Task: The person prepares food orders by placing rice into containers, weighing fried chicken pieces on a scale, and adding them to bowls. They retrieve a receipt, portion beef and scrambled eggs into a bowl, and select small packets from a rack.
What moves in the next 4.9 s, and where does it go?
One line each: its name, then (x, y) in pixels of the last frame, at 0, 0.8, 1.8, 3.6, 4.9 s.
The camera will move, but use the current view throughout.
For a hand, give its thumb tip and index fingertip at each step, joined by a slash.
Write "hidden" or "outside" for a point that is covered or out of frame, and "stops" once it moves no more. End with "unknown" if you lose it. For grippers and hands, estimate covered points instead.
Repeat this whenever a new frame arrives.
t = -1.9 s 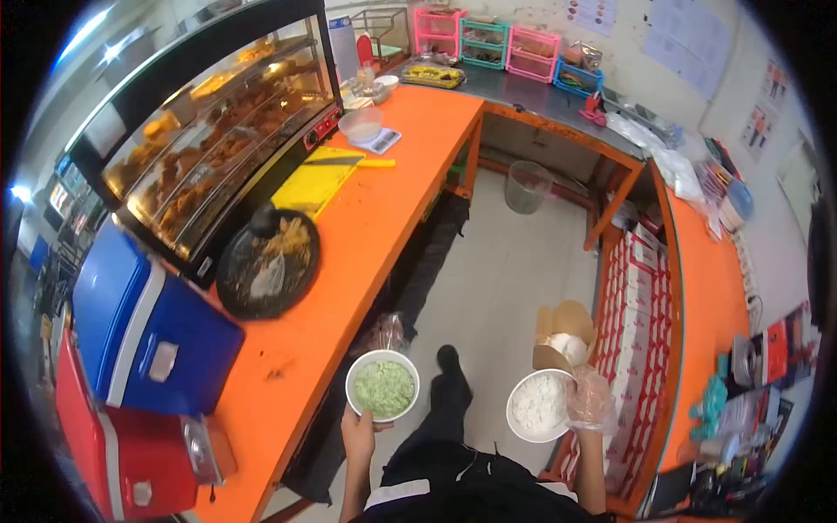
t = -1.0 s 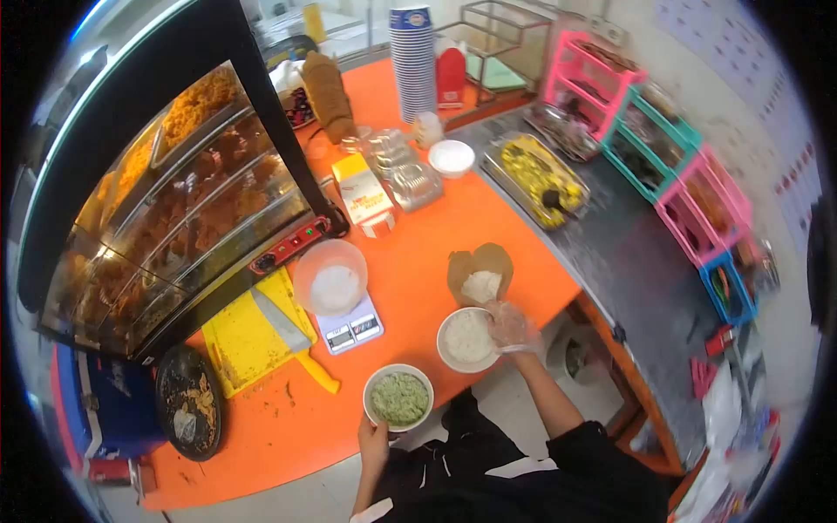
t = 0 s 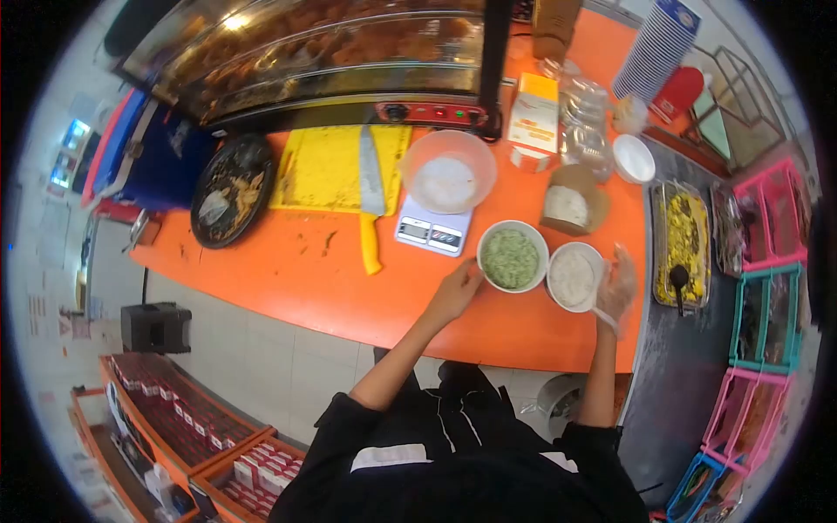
stack of white divided inserts: (633, 158) (633, 158) (426, 358) (383, 337) (394, 334)
left hand: (474, 275)/(471, 260) (303, 217)/(307, 203) (444, 317)/(447, 305) (332, 326)/(338, 304) (341, 325)/(350, 305)
right hand: (607, 265)/(612, 247) (626, 200)/(627, 190) (446, 354)/(443, 363) (504, 274)/(516, 269) (503, 265)/(519, 213)

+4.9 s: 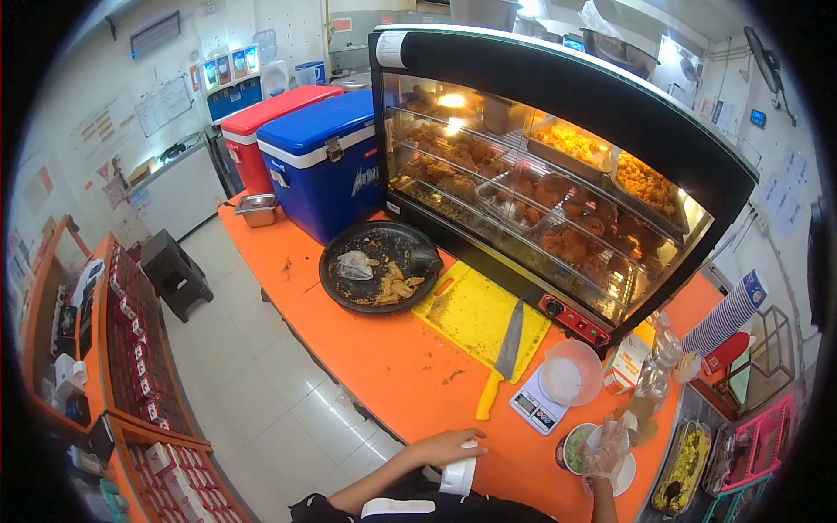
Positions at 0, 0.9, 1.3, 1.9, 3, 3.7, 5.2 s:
stack of white divided inserts: (459, 469) (514, 482) (525, 488) (537, 490) (545, 490) (689, 425) (663, 402)
white divided insert: (603, 446) (587, 440) stops
left hand: (484, 451)/(480, 438) (518, 462)/(518, 450) (532, 455)/(525, 457) (543, 463)/(532, 462) (536, 467)/(545, 458) (654, 438)/(643, 405) (379, 354)/(375, 329)
right hand: (583, 450)/(610, 419) (574, 453)/(590, 433) (568, 466)/(571, 458) (538, 486)/(527, 498) (616, 481)/(617, 476) (681, 438)/(674, 439) (528, 423)/(536, 417)

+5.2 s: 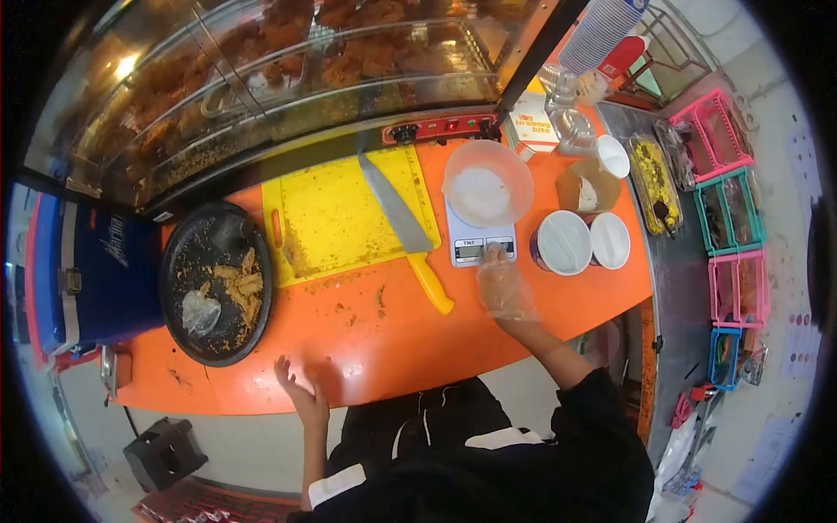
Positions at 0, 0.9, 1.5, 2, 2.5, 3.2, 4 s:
handful of fried chicken bites: hidden hidden hidden hidden hidden outside (474, 196)
sliding glass warmer door: (412, 59) (383, 23) (223, 74) stops
left hand: (310, 375)/(279, 360) (273, 391)/(255, 411) (270, 401)/(257, 416) (271, 401)/(260, 408) (274, 399)/(262, 403) stops
right hand: (494, 276)/(494, 260) (536, 4)/(531, 6) outside outside outside (402, 17)/outside (507, 160)/(505, 156)

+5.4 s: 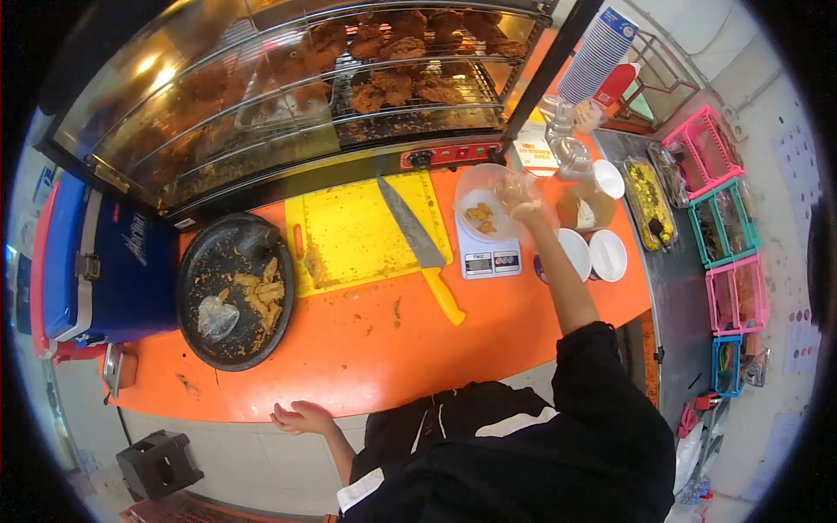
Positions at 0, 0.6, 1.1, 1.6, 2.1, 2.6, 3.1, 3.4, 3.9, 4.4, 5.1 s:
left hand: (291, 401)/(276, 403) (290, 403)/(277, 406) (290, 402)/(276, 405) (290, 402)/(275, 407) (458, 312)/(454, 293) (571, 379)/(582, 362) (609, 436)/(622, 421) (629, 501)/(639, 491) outside outside outside
right hand: (494, 188)/(491, 176) outside outside (487, 114)/(481, 103) (559, 269)/(560, 267) (557, 447)/(558, 439) (569, 495)/(572, 488) outside outside outside outside

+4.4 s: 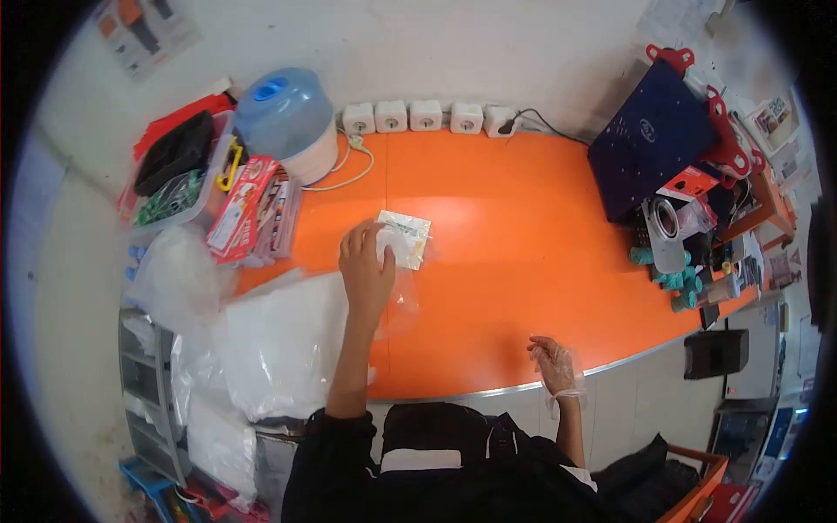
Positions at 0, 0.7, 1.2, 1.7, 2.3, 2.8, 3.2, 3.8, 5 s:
meal box in clear plastic bag: (400, 245) (399, 244) (428, 213) outside outside hidden hidden hidden hidden
left hand: (391, 253)/(382, 228) (401, 267)/(406, 238) (427, 249)/(433, 214) (320, 274)/(282, 266) (320, 404)/(287, 404) outside outside outside outside
right hand: (537, 351)/(532, 339) (487, 323)/(482, 313) (447, 215)/(441, 211) outside (521, 108)/(509, 88) outside outside outside outside

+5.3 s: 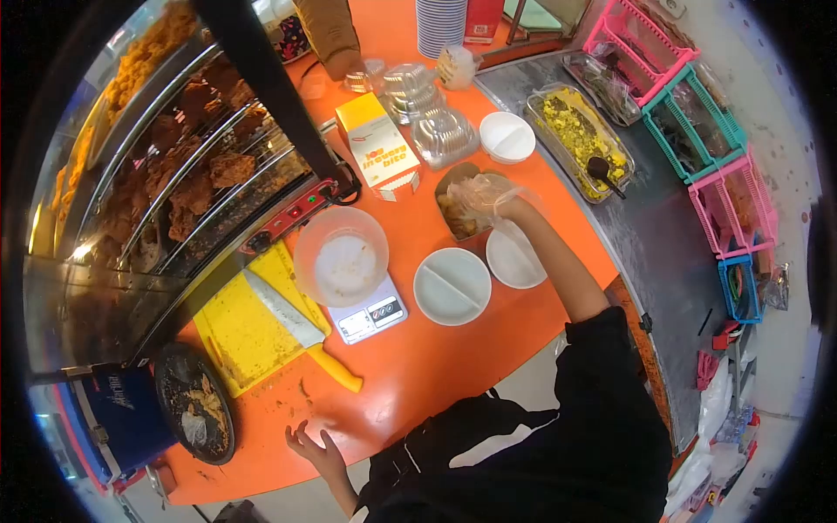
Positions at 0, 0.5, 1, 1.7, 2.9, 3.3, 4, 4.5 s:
paper bowl of white rice: (514, 258) (525, 254) (546, 255) (517, 257) (517, 257) (517, 257) hidden hidden
white divided insert: (515, 256) (526, 249) (547, 252) (518, 255) (518, 255) (518, 255) hidden hidden
left hand: (322, 432)/(305, 423) (338, 408)/(323, 394) (342, 407)/(329, 394) (343, 409)/(329, 397) (314, 455)/(298, 446) (287, 479)/(270, 480) (252, 476)/(247, 485) (235, 478)/(229, 486)
right hand: (460, 194)/(468, 192) (498, 257)/(496, 251) (483, 256)/(481, 250) (509, 183)/(508, 164) (456, 322)/(466, 298) (376, 367)/(374, 349) (80, 168)/(84, 160) (90, 143)/(93, 135)

